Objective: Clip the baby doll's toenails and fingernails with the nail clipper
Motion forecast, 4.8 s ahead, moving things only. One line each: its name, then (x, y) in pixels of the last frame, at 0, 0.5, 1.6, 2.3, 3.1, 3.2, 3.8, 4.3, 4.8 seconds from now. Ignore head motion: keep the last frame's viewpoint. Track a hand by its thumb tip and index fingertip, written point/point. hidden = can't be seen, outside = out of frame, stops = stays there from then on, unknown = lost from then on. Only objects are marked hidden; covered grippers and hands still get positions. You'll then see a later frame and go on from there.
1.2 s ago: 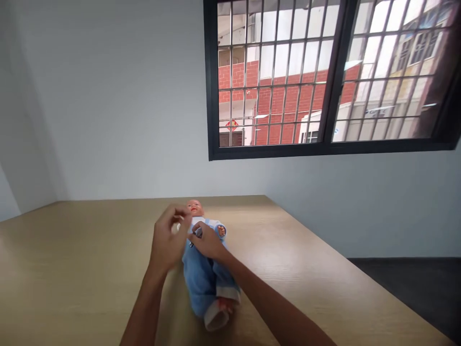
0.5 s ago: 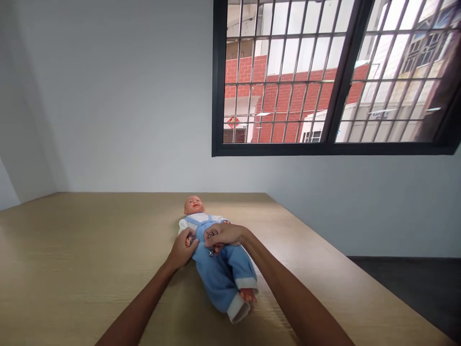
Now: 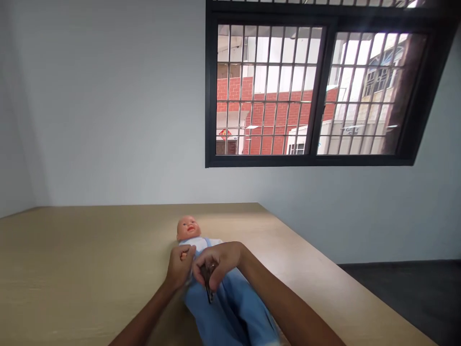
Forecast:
baby doll in blue overalls: (220, 288) (220, 299) (223, 318) stops
metal nail clipper: (208, 284) (197, 249) (198, 271) (199, 275) (201, 280) (200, 281) (200, 281) (200, 277) (199, 274)
left hand: (196, 246)/(189, 261) (202, 282)/(197, 283) (203, 300)/(210, 288) (201, 305)/(204, 296) (198, 304)/(205, 293) (197, 304)/(204, 294) (195, 307)/(202, 296) (199, 305)/(205, 296) (197, 305)/(202, 299)
right hand: (215, 283)/(204, 278) (194, 250)/(197, 246) (183, 277)/(194, 271) (184, 295)/(195, 277) (184, 297)/(195, 284) (183, 304)/(194, 284) (183, 304)/(192, 282) (187, 295)/(195, 281) (184, 295)/(192, 274)

